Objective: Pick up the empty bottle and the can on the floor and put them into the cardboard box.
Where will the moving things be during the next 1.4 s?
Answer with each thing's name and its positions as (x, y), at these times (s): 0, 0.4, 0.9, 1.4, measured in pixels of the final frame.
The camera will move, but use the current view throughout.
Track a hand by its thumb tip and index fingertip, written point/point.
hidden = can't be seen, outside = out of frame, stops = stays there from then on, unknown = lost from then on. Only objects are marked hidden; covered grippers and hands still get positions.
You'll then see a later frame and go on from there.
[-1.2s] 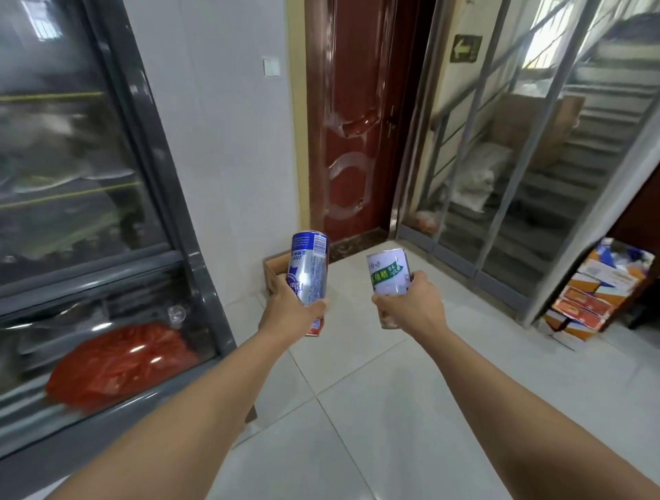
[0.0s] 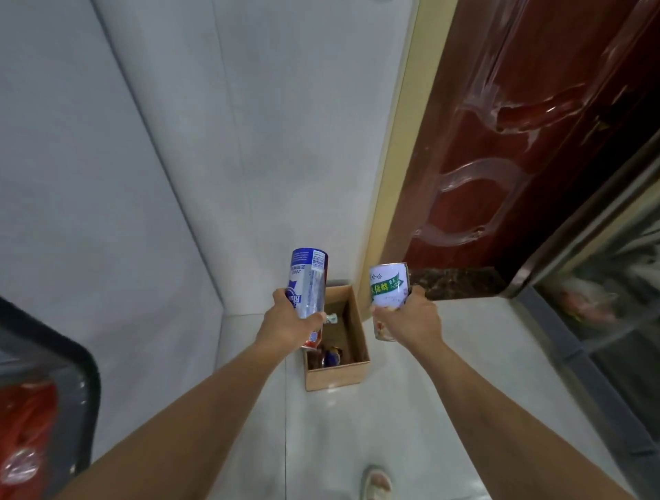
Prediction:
tall blue and silver can: (306, 295) (332, 268) (324, 299) (323, 333)
white can with green label: (390, 299) (374, 263) (353, 293) (341, 329)
left hand: (325, 311)/(293, 292) (347, 275)/(321, 271) (336, 302)/(316, 301) (332, 339)/(313, 336)
right hand: (372, 304)/(405, 294) (364, 267)/(378, 263) (345, 296)/(357, 291) (334, 332)/(345, 329)

